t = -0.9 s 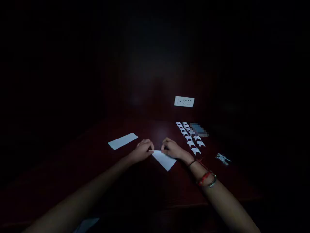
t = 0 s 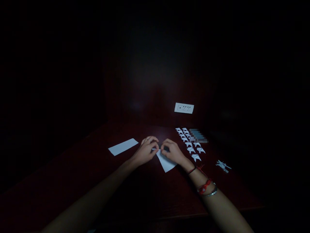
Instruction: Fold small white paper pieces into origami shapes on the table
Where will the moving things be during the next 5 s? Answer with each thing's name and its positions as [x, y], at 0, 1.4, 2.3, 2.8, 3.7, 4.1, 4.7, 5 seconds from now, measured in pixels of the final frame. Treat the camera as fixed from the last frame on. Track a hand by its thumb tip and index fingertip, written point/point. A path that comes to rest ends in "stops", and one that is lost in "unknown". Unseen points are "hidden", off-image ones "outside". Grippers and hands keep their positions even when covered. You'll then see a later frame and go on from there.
white origami paper piece: [166, 161] [167, 157] [162, 153] [161, 157] [157, 158] stops
left hand: [158, 149]/[158, 149] [157, 150]/[160, 147] [157, 159]/[161, 159] [154, 157]/[158, 159] [154, 158]/[159, 154] stops
right hand: [163, 150]/[162, 150] [167, 148]/[165, 150] [168, 154]/[166, 143] [168, 153]/[165, 149] [163, 161]/[160, 159] stops

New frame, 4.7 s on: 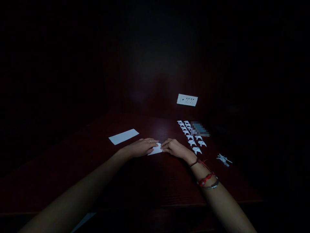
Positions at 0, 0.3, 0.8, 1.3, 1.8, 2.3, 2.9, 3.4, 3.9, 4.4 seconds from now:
white origami paper piece: [156, 150] [157, 149] [157, 149] [158, 149] [159, 148] [160, 149] [158, 147] [158, 147] [159, 150] [154, 140]
left hand: [154, 150]/[159, 145] [153, 150]/[160, 145] [153, 149]/[160, 145] [153, 149]/[160, 145] [155, 150]/[159, 145] [158, 153]/[160, 146] [157, 141]/[157, 142] [158, 138]/[159, 140] [158, 140]/[159, 142] [149, 131]/[150, 133]
right hand: [163, 151]/[161, 151] [162, 151]/[160, 151] [163, 152]/[160, 152] [164, 148]/[160, 147] [167, 149]/[167, 149] [169, 145]/[167, 143] [167, 142]/[166, 142] [164, 142]/[162, 143] [165, 143]/[164, 144] [172, 138]/[171, 140]

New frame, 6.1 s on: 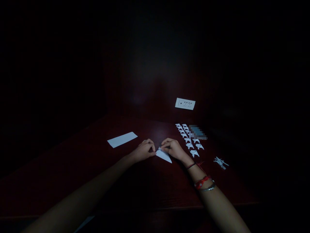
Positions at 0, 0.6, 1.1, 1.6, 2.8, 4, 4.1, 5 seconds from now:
right hand: [163, 149]/[160, 148] [160, 152]/[158, 152] [159, 153]/[157, 154] [160, 154]/[157, 155] [165, 154]/[161, 154] [164, 153]/[163, 154] [164, 154]/[161, 152] [168, 152]/[167, 155]

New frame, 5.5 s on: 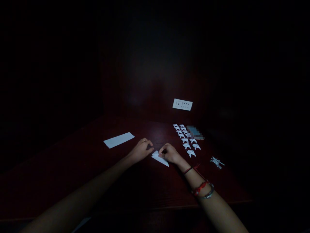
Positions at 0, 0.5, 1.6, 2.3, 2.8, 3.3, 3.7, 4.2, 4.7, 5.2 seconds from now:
white origami paper piece: [160, 159] [161, 158] [159, 145] [159, 155] [158, 155] [157, 156] stops
left hand: [154, 148]/[154, 147] [155, 155]/[155, 152] [152, 145]/[152, 143] [155, 159]/[159, 159] [155, 157]/[157, 158] [155, 155]/[157, 159] [155, 155]/[157, 155] [154, 156]/[159, 155] stops
right hand: [159, 156]/[159, 153] [160, 157]/[158, 152] [164, 146]/[162, 146] [164, 152]/[164, 143] [162, 151]/[162, 147] [160, 157]/[156, 158] [161, 158]/[156, 160] [162, 158]/[158, 161] stops

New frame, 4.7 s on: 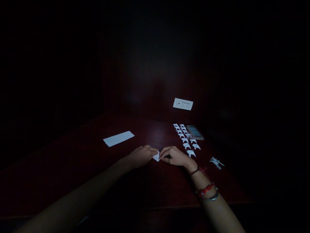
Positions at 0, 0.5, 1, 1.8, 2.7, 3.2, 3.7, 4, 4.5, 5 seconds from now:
left hand: [155, 155]/[161, 155] [154, 156]/[161, 154] [154, 156]/[160, 155] [154, 157]/[161, 154] [154, 156]/[160, 154] [156, 156]/[161, 152] [157, 148]/[158, 148] [158, 146]/[159, 148] stops
right hand: [163, 159]/[158, 161] [164, 160]/[159, 161] [165, 158]/[160, 158] [164, 155]/[158, 153] [171, 156]/[165, 156] [161, 157]/[160, 152] [163, 150]/[163, 150] [162, 148]/[161, 148] [163, 147]/[162, 149] [164, 148]/[164, 151]

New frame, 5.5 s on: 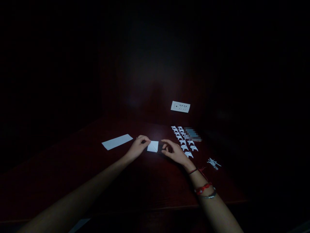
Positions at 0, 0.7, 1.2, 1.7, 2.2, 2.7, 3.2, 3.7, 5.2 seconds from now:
white origami paper piece: [153, 146] [157, 151] [162, 152] [160, 149] [160, 150] [162, 155] [160, 156] [157, 157] [161, 154]
left hand: [150, 141]/[150, 144] [154, 146]/[154, 148] [158, 150]/[158, 152] [158, 146]/[158, 148] [155, 150]/[155, 148] [157, 160]/[162, 160] [158, 159]/[165, 160] [154, 162]/[155, 157] [159, 161]/[161, 156]
right hand: [165, 151]/[163, 142] [162, 152]/[159, 146] [165, 148]/[165, 141] [161, 149]/[160, 143] [168, 146]/[166, 146] [169, 149]/[164, 147] [168, 151]/[162, 150] [162, 161]/[158, 152] [167, 152]/[163, 149]

